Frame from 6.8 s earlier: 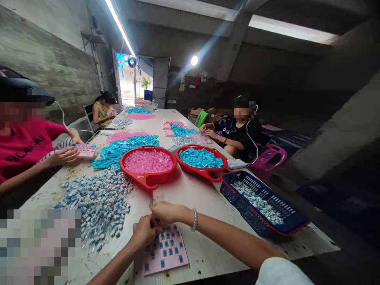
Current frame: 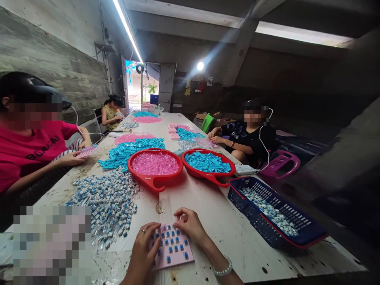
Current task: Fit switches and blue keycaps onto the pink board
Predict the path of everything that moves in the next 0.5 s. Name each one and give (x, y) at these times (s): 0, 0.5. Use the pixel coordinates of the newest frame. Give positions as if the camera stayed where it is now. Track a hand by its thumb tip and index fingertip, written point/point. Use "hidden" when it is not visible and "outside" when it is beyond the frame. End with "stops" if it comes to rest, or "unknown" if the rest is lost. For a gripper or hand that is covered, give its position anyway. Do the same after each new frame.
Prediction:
small blue keycap: (178, 218) (168, 226)
right hand: (173, 224)/(174, 217) (169, 234)/(166, 225)

